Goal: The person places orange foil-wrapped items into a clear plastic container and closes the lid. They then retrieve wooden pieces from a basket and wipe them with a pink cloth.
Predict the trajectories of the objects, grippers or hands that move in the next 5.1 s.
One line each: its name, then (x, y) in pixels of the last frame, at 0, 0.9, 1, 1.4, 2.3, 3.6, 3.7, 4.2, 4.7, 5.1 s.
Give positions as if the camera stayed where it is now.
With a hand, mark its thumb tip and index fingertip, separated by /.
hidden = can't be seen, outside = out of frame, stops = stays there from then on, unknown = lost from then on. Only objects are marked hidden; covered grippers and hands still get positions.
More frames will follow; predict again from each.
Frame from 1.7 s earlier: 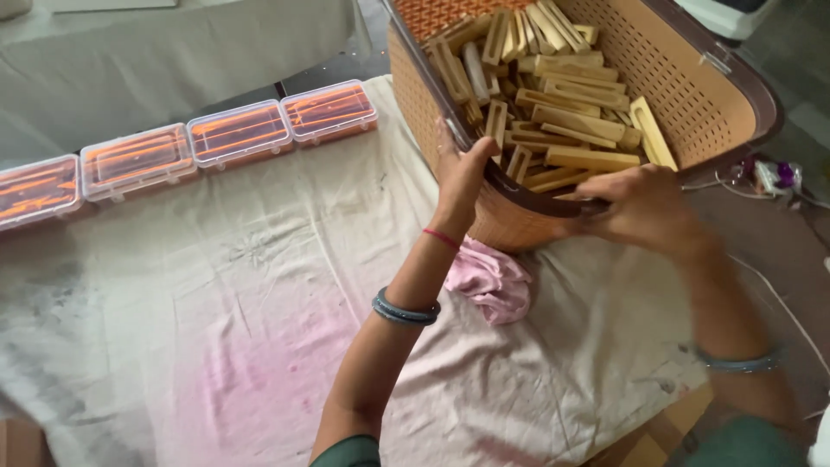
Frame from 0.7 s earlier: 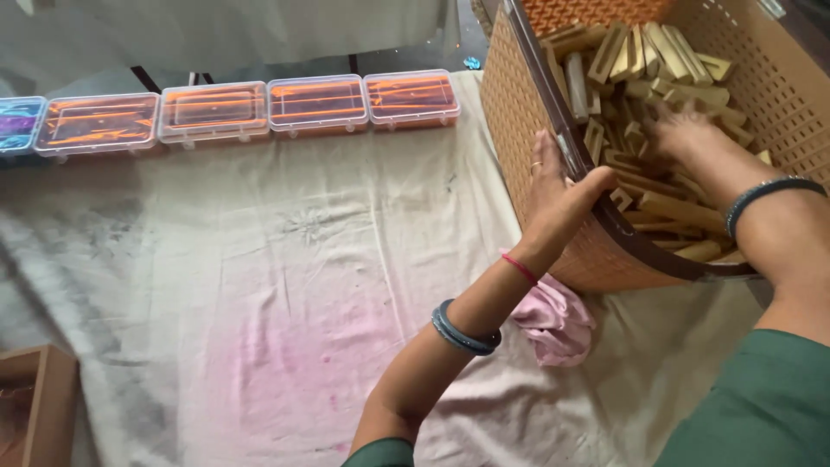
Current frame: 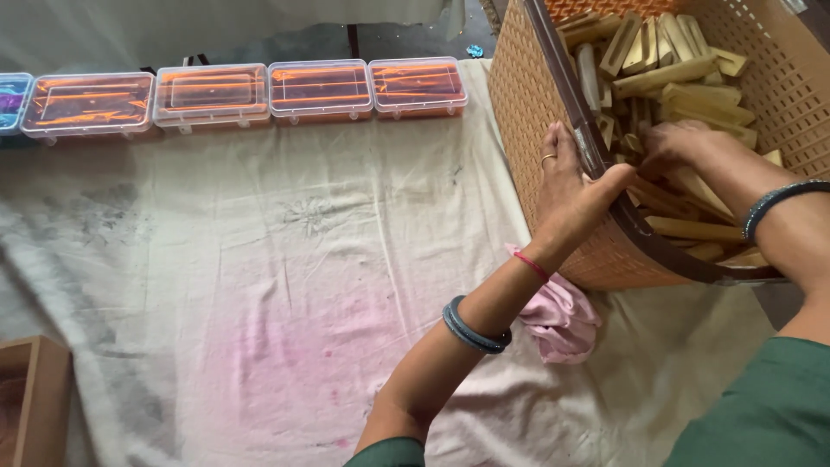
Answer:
brown woven plastic basket: (668, 132) (690, 137) (688, 137) (692, 135) (684, 135) (665, 118) stops
slotted wooden piece: hidden hidden hidden hidden hidden (417, 294) (416, 298) (467, 304) (771, 74) (456, 231)
slotted wooden piece: hidden hidden hidden hidden hidden (373, 310) (366, 314) (407, 335) (684, 202) (684, 202)
slotted wooden piece: hidden (707, 98) (703, 98) (690, 176) hidden hidden hidden hidden hidden hidden
left hand: (630, 171)/(554, 125) (622, 172)/(555, 124) (620, 175)/(553, 126) (619, 174)/(554, 123) (612, 172)/(545, 128) (353, 301)/(389, 286) (337, 311)/(365, 285) (349, 317)/(388, 302) (391, 322)/(413, 315) (493, 298)/(492, 248)
right hand: (636, 163)/(642, 137) (683, 82)/(677, 98) (673, 76)/(683, 81) (613, 177)/(596, 157) (593, 159)/(583, 172) (400, 243)/(388, 262) (394, 249)/(387, 262) (426, 297)/(424, 268) (721, 97)/(767, 49) (441, 221)/(441, 181)

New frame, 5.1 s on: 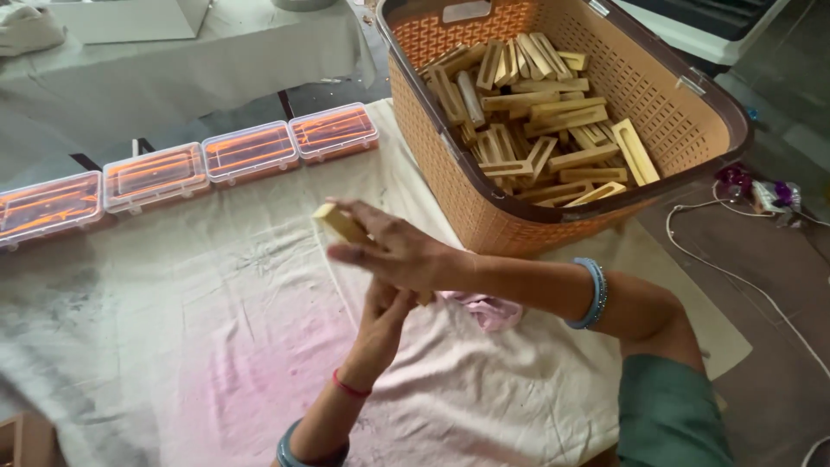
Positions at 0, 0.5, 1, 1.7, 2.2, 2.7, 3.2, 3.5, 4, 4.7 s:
pink cloth: (486, 310) (486, 310) (486, 310) (486, 310) (486, 310) (459, 281) (312, 325) (247, 352) (266, 324) (232, 402)
slotted wooden piece: (370, 248) (281, 296) (258, 299) (257, 304) (211, 324) (209, 354) (256, 329) (260, 336) (270, 337) (231, 339)
slotted wooden piece: hidden hidden hidden (513, 30) (246, 347) (211, 367) stops
left hand: (416, 298)/(409, 256) (274, 313)/(283, 298) (252, 299)/(278, 290) (246, 305)/(268, 290) (190, 331)/(224, 331) (184, 360)/(219, 356) (235, 332)/(265, 332) (241, 336)/(263, 313) (250, 334)/(276, 316) (196, 342)/(221, 298)
right hand: (348, 242)/(346, 209) (517, 99)/(508, 77) (542, 120)/(530, 113) (532, 36)/(547, 19) (326, 260)/(327, 252) (453, 304)/(453, 267) (343, 307)/(315, 305) (269, 350)/(247, 349) (284, 329)/(267, 320) (259, 372)/(239, 370)

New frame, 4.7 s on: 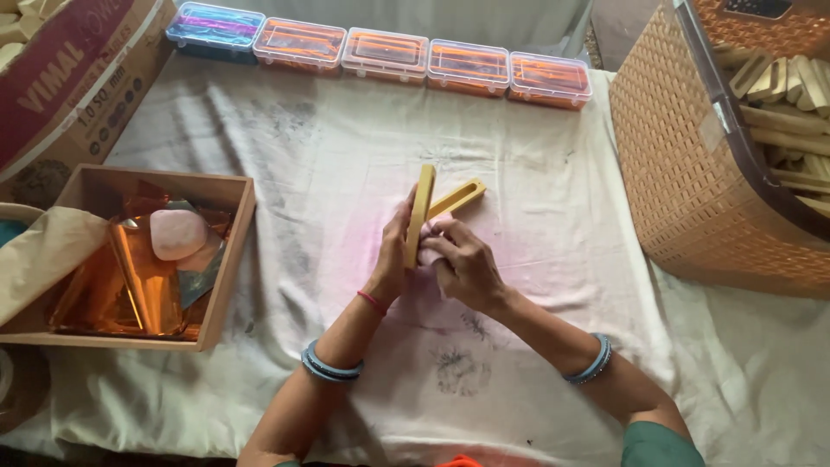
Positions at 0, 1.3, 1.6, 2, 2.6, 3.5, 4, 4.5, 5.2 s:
pink cloth: (434, 246) (418, 247) (475, 196) (434, 231) (422, 255) (446, 239) (451, 207) (437, 224) (442, 248)
slotted wooden piece: (419, 217) (407, 203) (439, 227) (424, 219) (402, 207) (438, 228) (430, 235) (422, 222) (429, 234)
left hand: (403, 203)/(421, 185) (381, 202)/(412, 213) (423, 216)/(441, 228) (399, 208)/(431, 221) (391, 201)/(411, 202) (424, 219)/(445, 231) (424, 216)/(443, 225) (404, 209)/(435, 216) (417, 217)/(438, 215)
right hand: (440, 246)/(429, 235) (423, 251)/(412, 242) (463, 210)/(454, 197) (433, 243)/(424, 224) (421, 269)/(405, 252) (431, 243)/(427, 229) (446, 219)/(449, 185) (432, 236)/(421, 217) (437, 236)/(423, 225)

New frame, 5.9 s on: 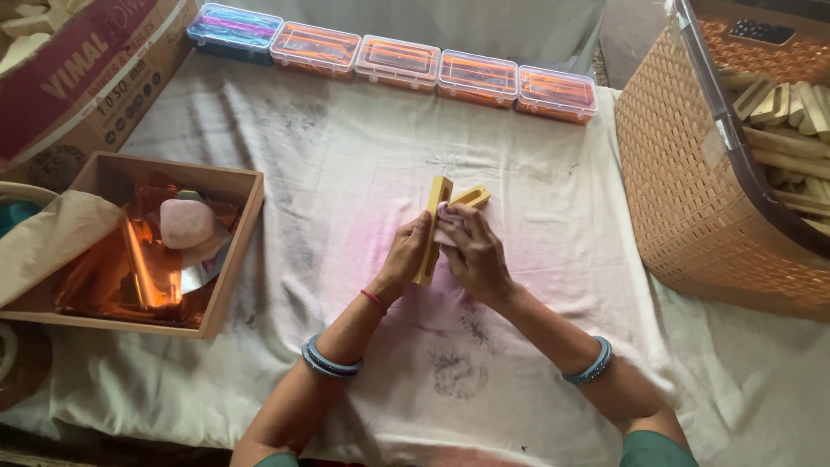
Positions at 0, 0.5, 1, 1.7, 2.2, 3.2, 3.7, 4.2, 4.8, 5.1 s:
pink cloth: (449, 231) (436, 269) (471, 219) (461, 240) (469, 212) (496, 225) (496, 228) (469, 234) (448, 241) (491, 220)
slotted wooden piece: (432, 230) (413, 217) (445, 249) (415, 221) (457, 265) (370, 209) (370, 227) stops
slotted wooden piece: (458, 208) (458, 208) (458, 208) (458, 208) (458, 208) (458, 208) (455, 215) (461, 226) stops
left hand: (426, 214)/(447, 226) (394, 200)/(420, 220) (435, 219)/(457, 224) (404, 205)/(423, 209) (452, 241)/(477, 243) (389, 210)/(375, 183) (432, 242)/(423, 222) (440, 254)/(430, 236) stops
right hand: (447, 238)/(438, 218) (434, 267)/(418, 266) (463, 220)/(457, 211) (468, 223)/(461, 200) (465, 218)/(462, 186) (516, 192)/(510, 182) (494, 243)/(493, 221) (459, 230)/(459, 227) (443, 236)/(445, 228) (484, 214)/(482, 203)

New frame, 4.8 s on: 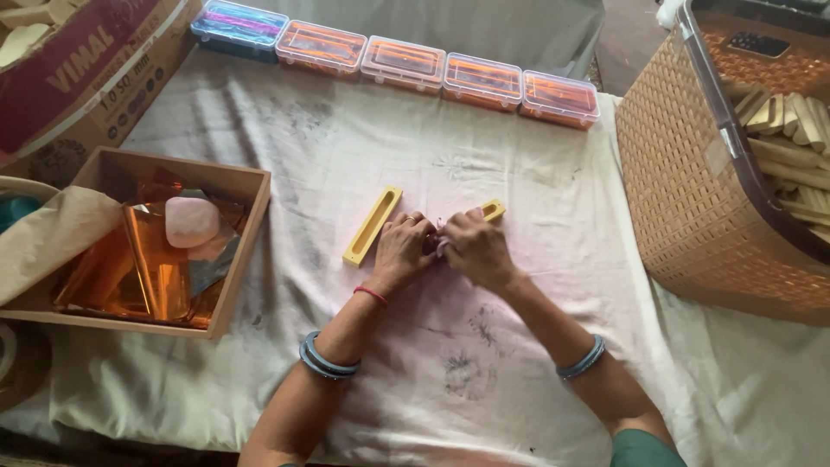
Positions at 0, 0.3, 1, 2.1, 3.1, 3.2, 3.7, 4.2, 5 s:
pink cloth: (450, 241) (492, 221) (437, 238) (490, 199) (484, 208) (465, 232) (473, 218) (507, 205) (489, 227)
left hand: (440, 252)/(430, 237) (441, 254)/(432, 237) (435, 238)/(425, 216) (446, 244)/(442, 215) (454, 252)/(438, 236) (447, 250)/(435, 236) (444, 227)/(452, 220) (446, 234)/(443, 211) (449, 248)/(455, 217)
right hand: (445, 237)/(448, 229) (486, 216)/(484, 204) (439, 243)/(434, 222) (493, 203)/(484, 184) (487, 216)/(476, 199) (466, 228)/(455, 215) (475, 217)/(468, 198) (511, 206)/(498, 190) (493, 214)/(486, 202)

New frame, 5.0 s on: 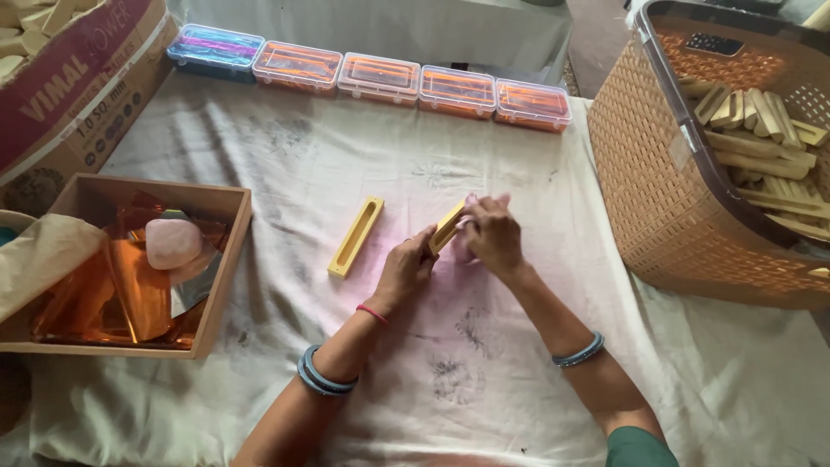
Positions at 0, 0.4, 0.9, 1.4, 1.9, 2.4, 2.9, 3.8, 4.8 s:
pink cloth: (468, 231) (440, 249) (443, 239) (429, 260) (404, 293) (447, 241) (440, 251) (440, 241) (452, 232)
slotted wooden piece: (450, 226) (441, 226) (399, 255) (404, 266) (400, 252) (430, 282) (415, 273) (420, 240) (432, 266)
left hand: (431, 254)/(435, 224) (430, 244)/(427, 220) (385, 211)/(407, 230) (404, 219)/(425, 226) (364, 212)/(400, 199) (461, 271)/(453, 236) (419, 228)/(437, 253) (411, 225)/(427, 242) (435, 244)/(453, 258)
right hand: (472, 219)/(464, 207) (450, 240)/(434, 232) (454, 235)/(444, 218) (427, 258)/(420, 242) (403, 287)/(392, 272) (453, 225)/(451, 211) (439, 237)/(439, 213) (434, 243)/(440, 207) (450, 228)/(450, 205)

